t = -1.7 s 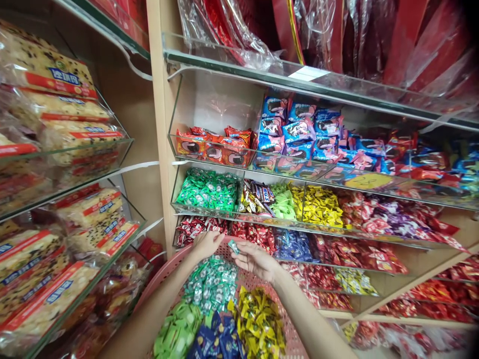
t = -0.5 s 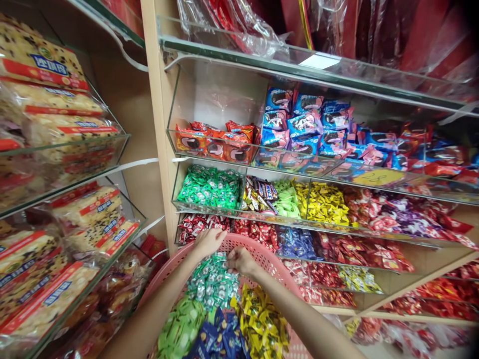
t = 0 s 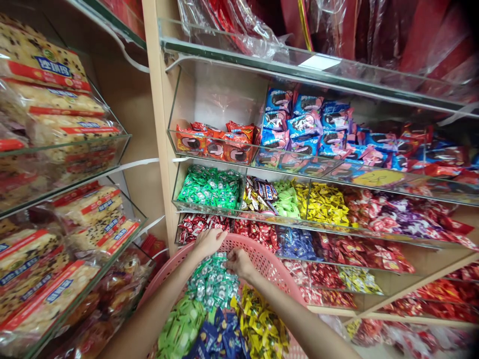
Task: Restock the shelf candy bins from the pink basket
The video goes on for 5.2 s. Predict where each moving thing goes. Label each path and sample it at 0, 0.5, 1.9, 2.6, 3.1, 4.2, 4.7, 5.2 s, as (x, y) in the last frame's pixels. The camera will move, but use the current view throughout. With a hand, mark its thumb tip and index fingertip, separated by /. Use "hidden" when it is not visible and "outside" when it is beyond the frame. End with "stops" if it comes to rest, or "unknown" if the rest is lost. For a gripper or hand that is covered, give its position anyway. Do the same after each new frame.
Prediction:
pink plastic basket: (224, 313) (221, 309) (222, 302) (221, 307) (221, 313) (224, 320) (223, 320) (223, 315)
green and white wrapped candy: hidden hidden hidden (206, 209) (225, 252) (227, 265) (223, 261) hidden
right hand: (223, 264)/(229, 258) (225, 253)/(228, 253) (224, 187)/(221, 188) (212, 206)/(211, 206) (232, 250)/(233, 252) (227, 265)/(228, 268) (224, 261)/(229, 266) (235, 250)/(239, 263)

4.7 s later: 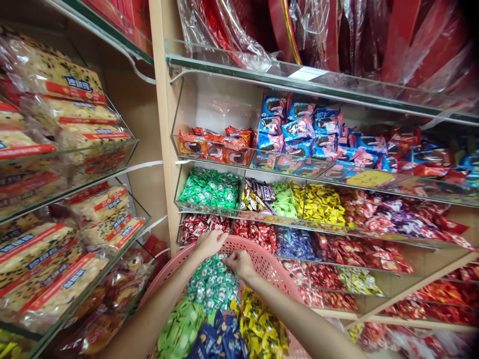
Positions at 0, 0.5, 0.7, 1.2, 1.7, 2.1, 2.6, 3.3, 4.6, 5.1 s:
pink plastic basket: (223, 315) (223, 311) (223, 309) (224, 305) (225, 307) (227, 312) (224, 316) (226, 324) stops
green and white wrapped candy: hidden hidden hidden hidden hidden hidden (212, 246) (219, 309) hidden hidden
right hand: (224, 260)/(229, 264) (234, 249)/(239, 262) (236, 250)/(241, 263) (221, 201)/(219, 200) (228, 193)/(221, 183) (226, 192)/(221, 189) (215, 235)/(217, 225) (220, 320)/(212, 315) (233, 281)/(234, 283) (223, 292)/(221, 298)

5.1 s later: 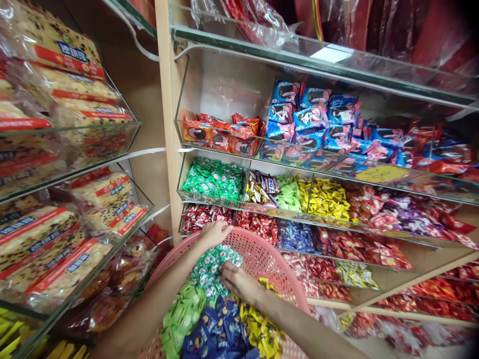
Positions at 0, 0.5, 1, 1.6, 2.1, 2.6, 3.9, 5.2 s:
pink plastic basket: (226, 306) (225, 302) (221, 291) (216, 280) (217, 281) (218, 283) (226, 304) (232, 311)
left hand: (233, 226)/(226, 232) (231, 225)/(225, 231) (224, 224)/(219, 231) (219, 223)/(215, 229) (220, 222)/(216, 229) (220, 223)/(216, 229) (232, 228)/(225, 234) (251, 230)/(244, 235)
right hand: (224, 280)/(222, 286) (222, 282)/(221, 283) (224, 192)/(221, 192) (217, 185)/(221, 181) (222, 184)/(224, 180) (221, 176)/(221, 178) (220, 278)/(222, 276) (260, 233)/(263, 244)

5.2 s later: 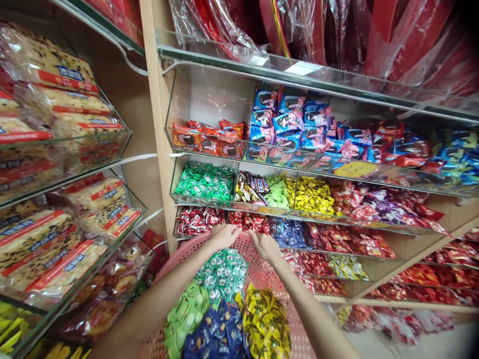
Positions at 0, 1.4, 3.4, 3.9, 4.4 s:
pink plastic basket: (227, 307) (276, 332) (244, 285) (237, 284) (244, 277)
left hand: (242, 229)/(237, 234) (233, 270)/(234, 255) (243, 229)/(232, 236) (234, 228)/(224, 232) (240, 226)/(227, 233)
right hand: (252, 231)/(255, 242) (341, 306)/(343, 323) unknown

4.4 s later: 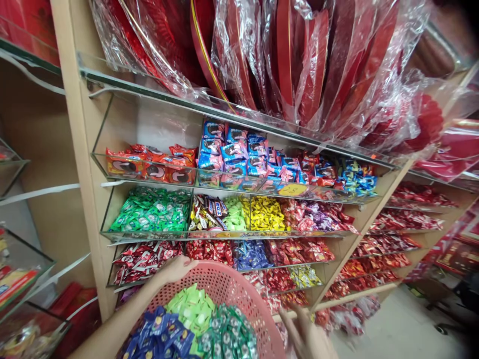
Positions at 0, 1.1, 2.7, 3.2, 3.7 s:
pink plastic basket: (202, 328) (194, 319) (190, 344) (189, 342) (192, 334)
right hand: (284, 305)/(282, 295) (237, 204)/(236, 208) (213, 291)/(209, 293) (211, 292)/(210, 297) (215, 287)/(213, 290)

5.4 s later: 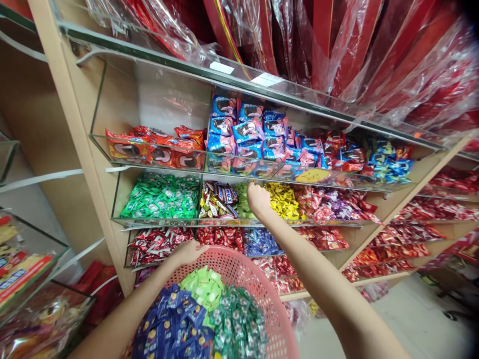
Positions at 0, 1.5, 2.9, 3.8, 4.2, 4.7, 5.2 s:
pink plastic basket: (213, 317) (206, 324) (207, 321) (207, 319) (208, 317) (213, 310) (213, 311)
light green wrapped candy: hidden (219, 258) (213, 275) (215, 276) hidden hidden hidden
right hand: (252, 191)/(251, 190) (229, 256)/(229, 258) (219, 272)/(220, 273) (216, 274)/(220, 280) (226, 252)/(220, 248) (254, 198)/(253, 201) (254, 197)/(253, 201)

